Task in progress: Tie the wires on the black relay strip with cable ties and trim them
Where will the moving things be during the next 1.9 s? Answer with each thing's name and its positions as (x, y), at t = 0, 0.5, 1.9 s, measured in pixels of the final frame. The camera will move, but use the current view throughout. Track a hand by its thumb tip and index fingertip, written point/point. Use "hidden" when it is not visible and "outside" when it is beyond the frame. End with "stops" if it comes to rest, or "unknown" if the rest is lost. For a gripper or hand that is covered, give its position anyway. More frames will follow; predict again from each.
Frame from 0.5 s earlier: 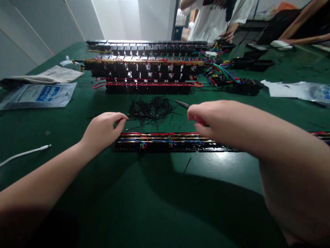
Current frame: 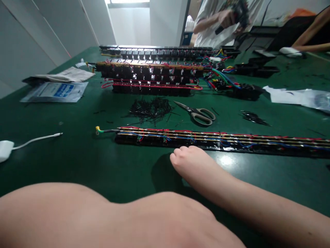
long black relay strip with colored wires: (222, 142) (222, 142) (239, 142)
right hand: (181, 163)/(177, 165) (178, 149)/(173, 148) (180, 140)/(185, 133)

